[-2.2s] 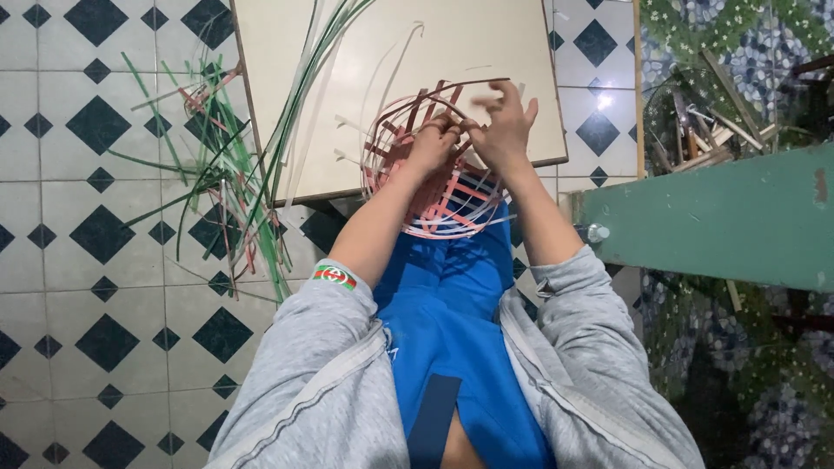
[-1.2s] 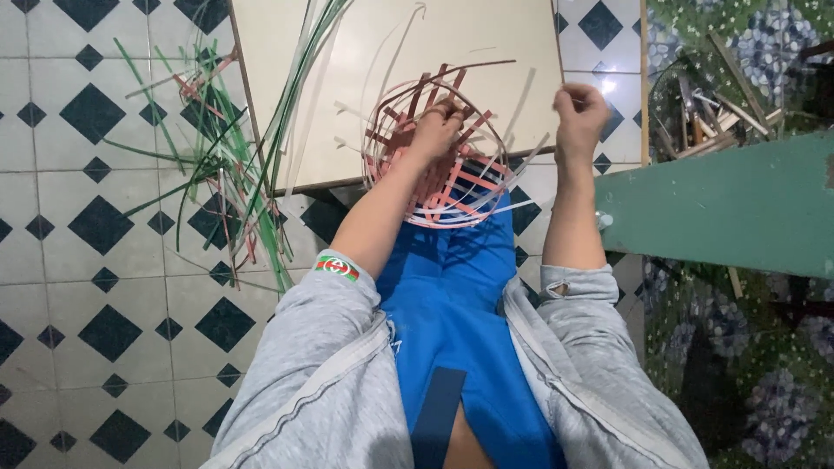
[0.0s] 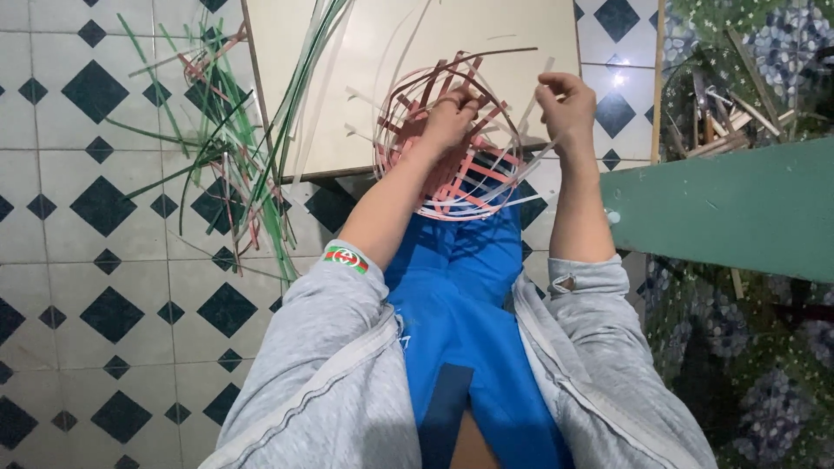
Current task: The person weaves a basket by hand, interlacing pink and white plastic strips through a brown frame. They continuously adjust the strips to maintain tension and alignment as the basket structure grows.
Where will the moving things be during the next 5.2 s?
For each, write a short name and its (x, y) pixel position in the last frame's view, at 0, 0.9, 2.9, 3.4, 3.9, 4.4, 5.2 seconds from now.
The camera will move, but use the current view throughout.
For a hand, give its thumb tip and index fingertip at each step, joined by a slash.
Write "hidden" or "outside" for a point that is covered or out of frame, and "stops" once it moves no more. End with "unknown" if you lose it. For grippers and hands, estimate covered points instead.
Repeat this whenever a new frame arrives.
pink and white woven basket: (450, 143) (440, 142) (453, 107) stops
left hand: (477, 103)/(478, 105) (449, 92)/(457, 99) (455, 155)/(470, 118) (437, 156)/(459, 126) (445, 151)/(459, 129) (433, 156)/(463, 129) (440, 133)/(468, 113)
right hand: (541, 87)/(537, 77) (595, 134)/(592, 124) outside (490, 34)/outside (504, 58)/(498, 64) (505, 68)/(486, 82) (497, 70)/(482, 81)

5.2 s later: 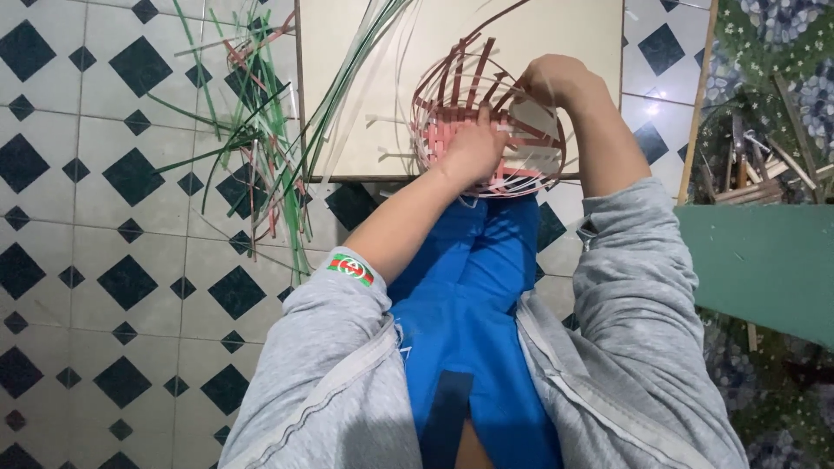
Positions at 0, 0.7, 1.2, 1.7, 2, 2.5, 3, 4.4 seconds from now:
left hand: (475, 149)/(505, 132) (479, 158)/(505, 129) (486, 172)/(492, 165) (476, 176)/(507, 133) (476, 195)/(503, 133) (479, 169)/(495, 153) (483, 167)/(496, 153) (483, 160)/(501, 146)
right hand: (540, 93)/(523, 101) (691, 33)/(690, 15) (490, 119)/(483, 111) (548, 103)/(542, 102) (548, 109)/(543, 109) (534, 101)/(526, 109) (518, 136)/(522, 131) (518, 116)/(523, 128)

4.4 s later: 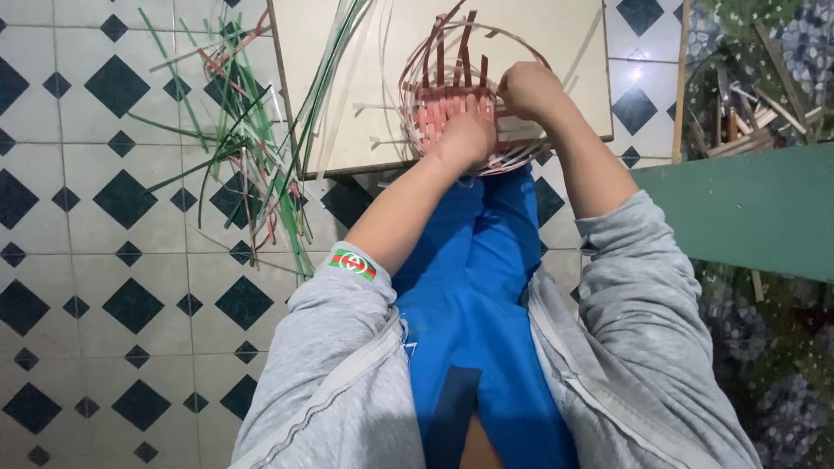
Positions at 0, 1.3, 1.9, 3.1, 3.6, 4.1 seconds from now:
left hand: (474, 139)/(489, 123) (471, 164)/(474, 150) (478, 144)/(480, 137) (471, 141)/(478, 137) (457, 138)/(472, 114) (461, 132)/(472, 123)
right hand: (504, 91)/(510, 103) (465, 94)/(459, 95) (479, 72)/(472, 67) (491, 61)/(459, 41) (498, 87)/(488, 59) (484, 85)/(468, 64)

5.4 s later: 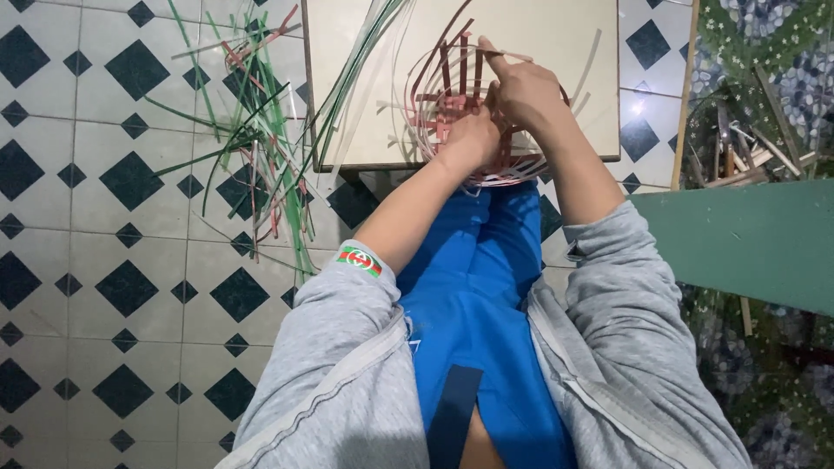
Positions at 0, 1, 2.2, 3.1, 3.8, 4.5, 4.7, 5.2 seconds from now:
pink and white woven basket: (485, 113) (493, 119) (504, 117) (501, 109) (498, 113) stops
left hand: (484, 136)/(486, 131) (488, 139)/(495, 128) (483, 146)/(502, 118) (478, 87)/(485, 81) (473, 114)/(487, 97) (483, 102)/(486, 77) (481, 110)/(482, 90) (485, 168)/(498, 133)
right hand: (499, 81)/(484, 39) (514, 76)/(518, 88) (523, 90)/(517, 89) (518, 91)/(515, 76) (514, 97)/(510, 89) (512, 100)/(514, 78) (509, 112)/(518, 70) (581, 136)/(576, 131)

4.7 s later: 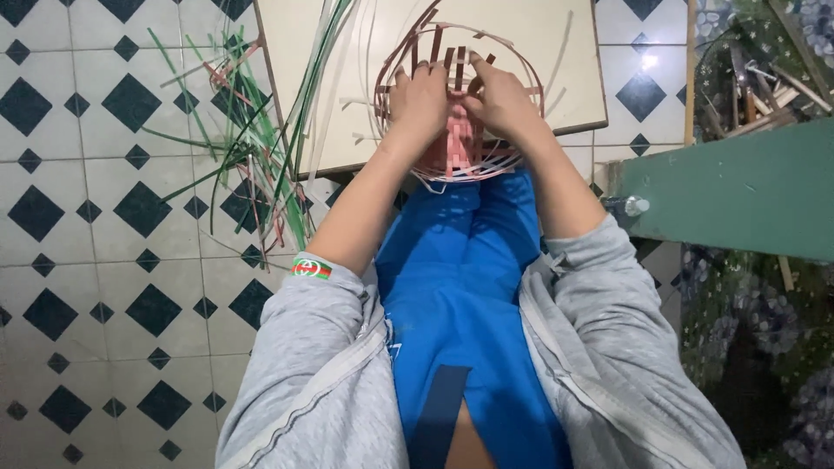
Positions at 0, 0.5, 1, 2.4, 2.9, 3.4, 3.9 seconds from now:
left hand: (442, 99)/(440, 78) (452, 159)/(462, 120) (444, 143)/(466, 107) (458, 153)/(469, 106) (451, 143)/(466, 103) (453, 147)/(464, 106) (455, 140)/(467, 106)
right hand: (467, 98)/(471, 52) (541, 113)/(535, 108) (490, 72)/(478, 71) (476, 74)/(465, 68) (477, 78)/(469, 51) (478, 74)/(470, 72) (479, 74)/(467, 67)

